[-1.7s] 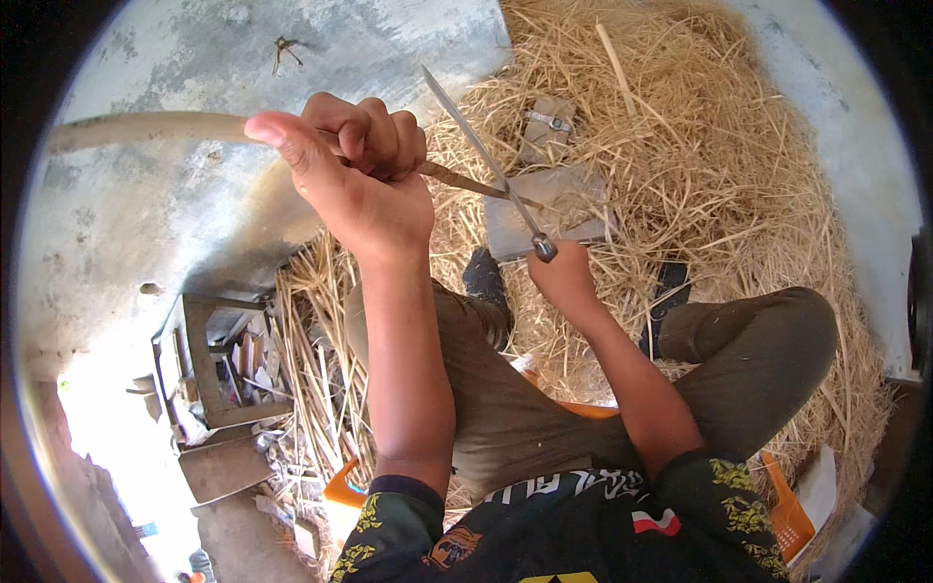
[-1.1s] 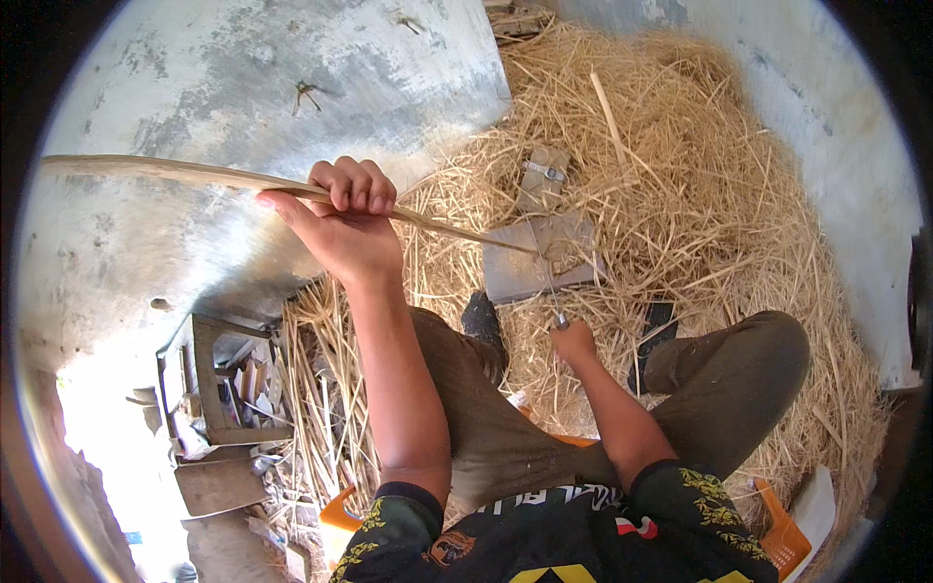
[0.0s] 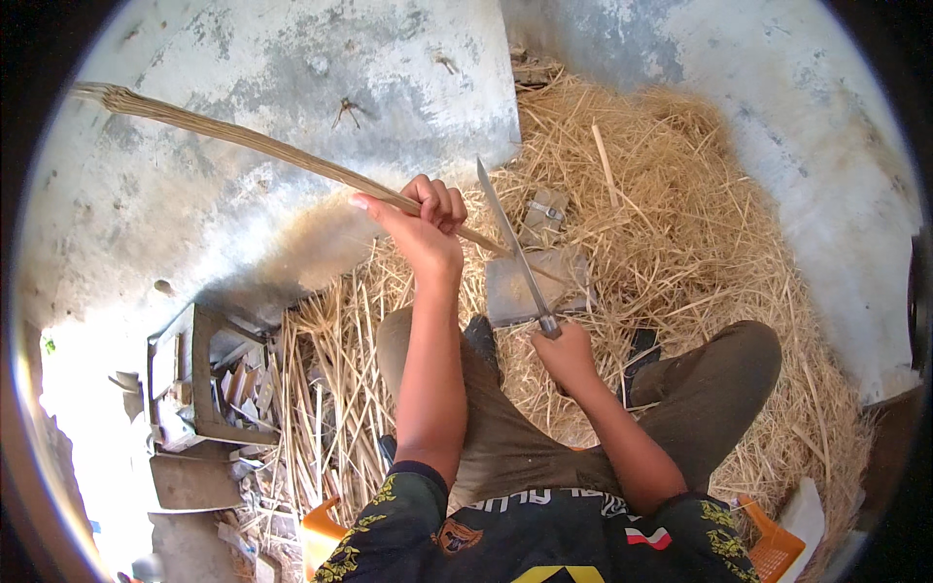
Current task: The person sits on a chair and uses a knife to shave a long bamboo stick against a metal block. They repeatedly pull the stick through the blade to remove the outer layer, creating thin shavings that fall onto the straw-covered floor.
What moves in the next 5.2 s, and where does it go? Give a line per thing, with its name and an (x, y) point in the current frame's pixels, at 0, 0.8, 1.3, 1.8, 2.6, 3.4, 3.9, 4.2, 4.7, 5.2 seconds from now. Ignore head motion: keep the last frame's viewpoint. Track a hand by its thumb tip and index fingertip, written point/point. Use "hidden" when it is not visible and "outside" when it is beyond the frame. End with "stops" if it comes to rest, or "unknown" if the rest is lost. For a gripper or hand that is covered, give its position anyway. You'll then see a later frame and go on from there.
long bamboo stick: (350, 179) (252, 312) (357, 241) (359, 163) (338, 165) (307, 161) (336, 178) (353, 186) (457, 240) (487, 232)
long knife with wooden handle: (522, 259) (535, 261) (602, 245) (546, 321) (598, 230) (516, 261) (549, 225) (539, 335) (542, 309) (534, 284)
left hand: (343, 202)/(420, 214) (161, 351)/(299, 326) (338, 282)/(428, 281) (361, 199)/(426, 225) (340, 190)/(400, 214) (318, 179)/(367, 209) (340, 183)/(387, 209) (363, 229)/(400, 214) (180, 133)/(340, 139) (341, 82)/(403, 101)
right hand: (535, 336)/(545, 349) (546, 337)/(554, 349) (561, 361)/(569, 380) (545, 366)/(554, 381) (559, 341)/(567, 359) (552, 349)/(563, 360) (566, 332)/(576, 344) (564, 390)/(576, 392) (556, 385)/(573, 396) (549, 325)/(560, 339)

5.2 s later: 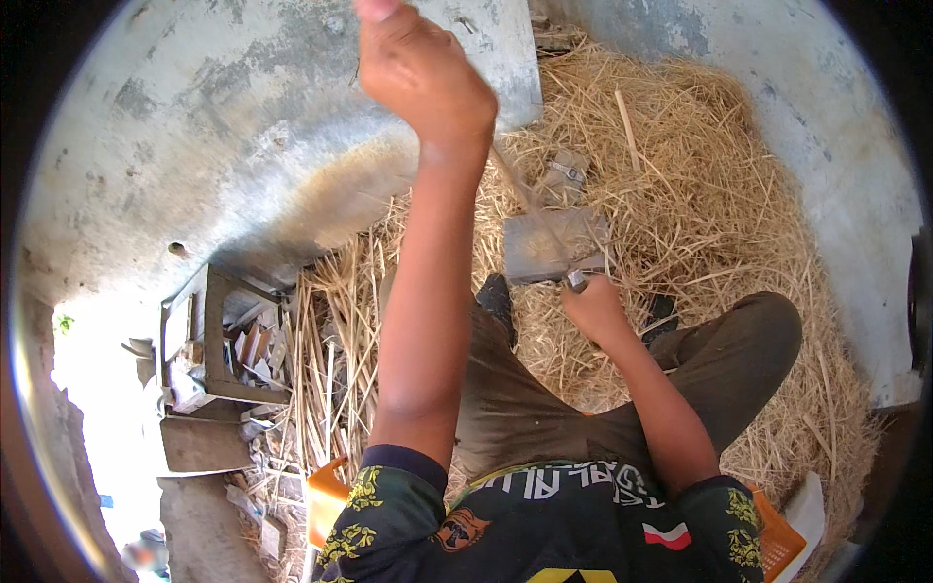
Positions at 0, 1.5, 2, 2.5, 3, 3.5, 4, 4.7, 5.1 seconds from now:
long bamboo stick: (500, 157) (529, 130) (536, 134) (533, 135) (505, 117) (473, 121) (500, 152) (538, 191) (537, 156)
long knife with wooden handle: (551, 236) (561, 233) (541, 243) (520, 288) (491, 311) (537, 266) (610, 192) (618, 181) (580, 242)
left hand: (353, 10)/(416, 35) outside outside outside outside/(414, 7) (340, 1)/(392, 11) outside outside outside
right hand: (566, 278)/(577, 295) (572, 281)/(595, 269) (553, 303)/(603, 267) (546, 315)/(558, 305) (517, 313)/(517, 301) (592, 271)/(588, 255) (625, 267)/(630, 268) (616, 256)/(620, 274) (588, 276)/(595, 301)

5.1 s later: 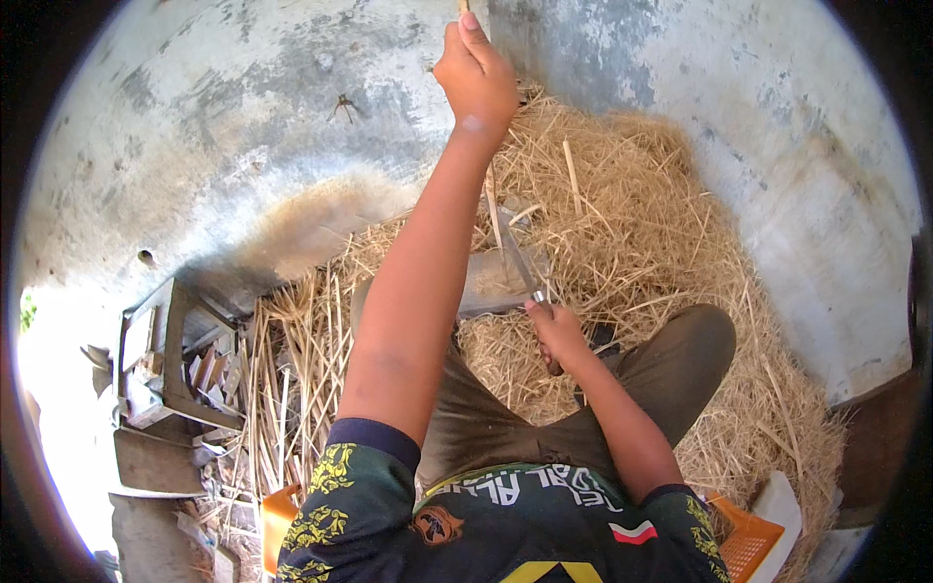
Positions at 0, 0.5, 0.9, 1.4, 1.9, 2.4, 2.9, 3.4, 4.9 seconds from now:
long bamboo stick: (490, 189) (492, 183) (491, 182) (484, 166) (479, 155) (461, 137) (473, 139) (472, 146) (496, 159)
long knife with wooden handle: (525, 273) (543, 260) (529, 259) (533, 290) (525, 292) (513, 229) (529, 224) (525, 210) (518, 277)
left hand: (468, 17)/(486, 43) (469, 21)/(481, 33) (464, 18)/(477, 32) (450, 18)/(462, 31) (433, 17)/(440, 27) (379, 20)/(417, 63) (398, 12)/(432, 56) (400, 18)/(434, 61) (410, 24)/(452, 71)
right hand: (532, 303)/(539, 326) (540, 294)/(543, 302) (538, 285)/(540, 313) (532, 311)/(538, 338) (523, 309)/(529, 336) (528, 285)/(527, 309) (536, 280)/(537, 308) (531, 272)/(532, 299) (513, 299)/(514, 324)

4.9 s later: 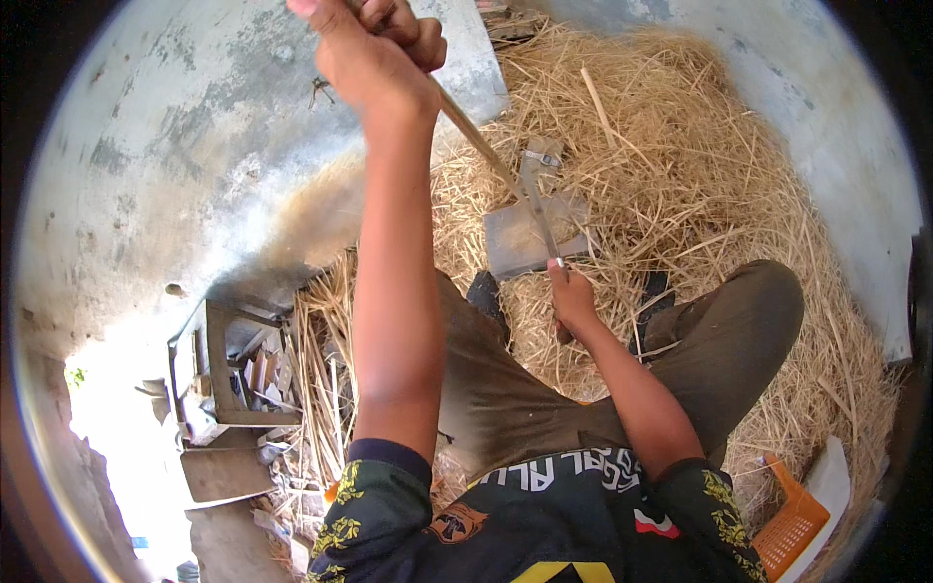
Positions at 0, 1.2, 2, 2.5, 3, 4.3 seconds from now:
long bamboo stick: (459, 120) (358, 166) (232, 148) (252, 118) (303, 122) (501, 84)
long knife with wooden handle: (547, 233) (540, 249) (578, 165) (535, 233) (523, 229) (609, 236)
left hand: (278, 5)/(368, 29) (195, 158)/(267, 155) (219, 172)/(318, 164) (265, 120)/(364, 124) (130, 48)/(254, 20) unknown
right hand: (543, 260)/(550, 285) (544, 269)/(550, 301) (598, 297)/(599, 324) (576, 314)/(588, 348) (583, 317)/(585, 361) (654, 289)/(640, 354)

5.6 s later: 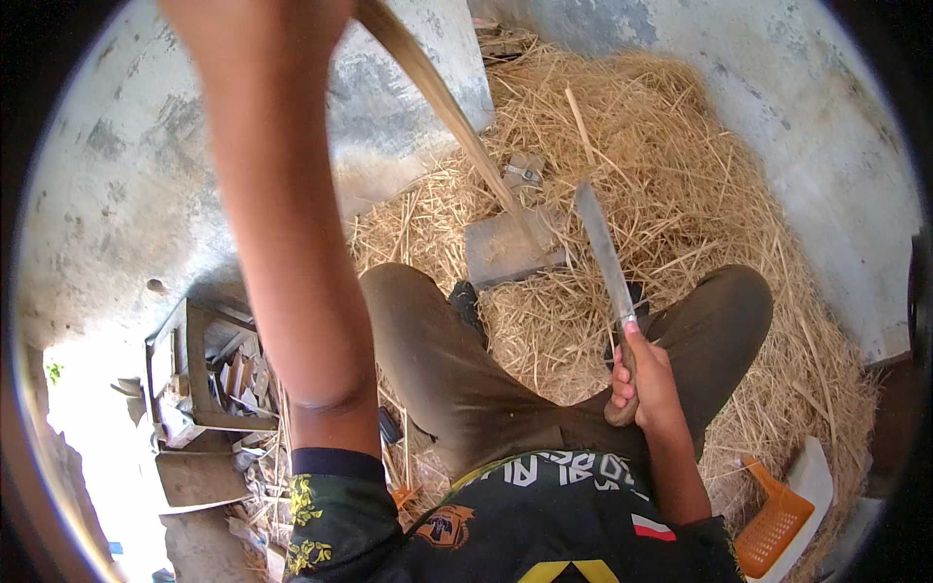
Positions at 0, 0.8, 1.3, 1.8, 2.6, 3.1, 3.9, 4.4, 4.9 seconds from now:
long bamboo stick: hidden (465, 151) (456, 163) (460, 194) (380, 105) (412, 108) (476, 121) (466, 91) (447, 88)
long knife with wooden handle: (615, 284) (656, 213) (625, 217) (591, 225) (616, 235) (651, 211) (569, 282) (571, 257) (566, 276)
right hand: (635, 325)/(623, 358) (662, 268)/(643, 313) (644, 296)/(631, 338) (618, 320)/(606, 353) (640, 317)/(632, 355) (666, 312)/(649, 354) (605, 330)/(597, 361) (609, 312)/(608, 348) (598, 313)/(601, 348)

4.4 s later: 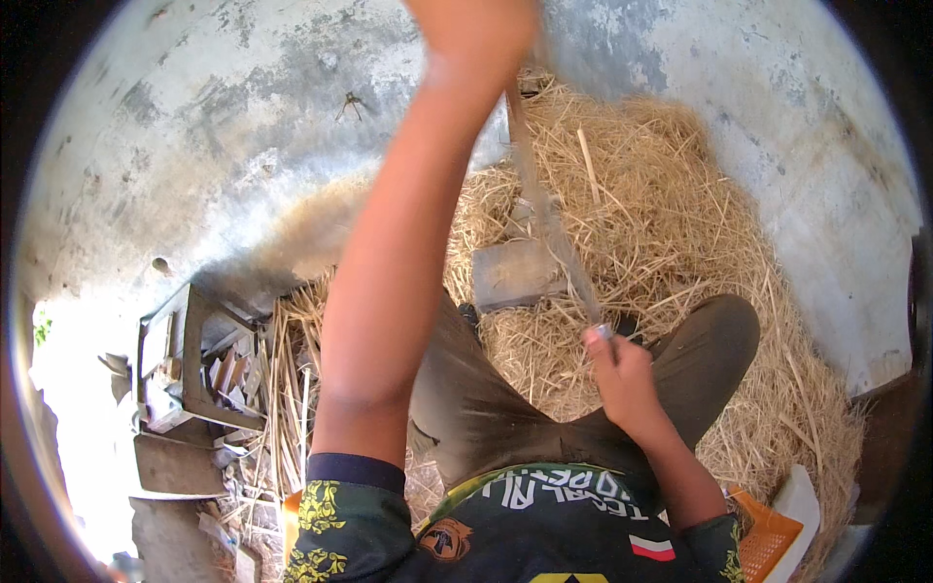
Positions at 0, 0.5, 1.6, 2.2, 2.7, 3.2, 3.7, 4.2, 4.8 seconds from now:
long bamboo stick: (518, 120) (502, 115) (508, 104) (480, 103) (479, 114) (481, 112) (454, 122) (462, 124) (471, 120)
long knife with wooden handle: (577, 277) (570, 297) (578, 277) (568, 259) (561, 287) (559, 320) (650, 234) (641, 257) (552, 285)
right hand: (610, 327)/(607, 361) (598, 331)/(599, 364) (599, 321)/(607, 354) (610, 312)/(609, 360) (572, 337)/(583, 368) (584, 337)/(587, 363) (615, 306)/(605, 340) (601, 317)/(599, 345) (585, 320)/(586, 356)

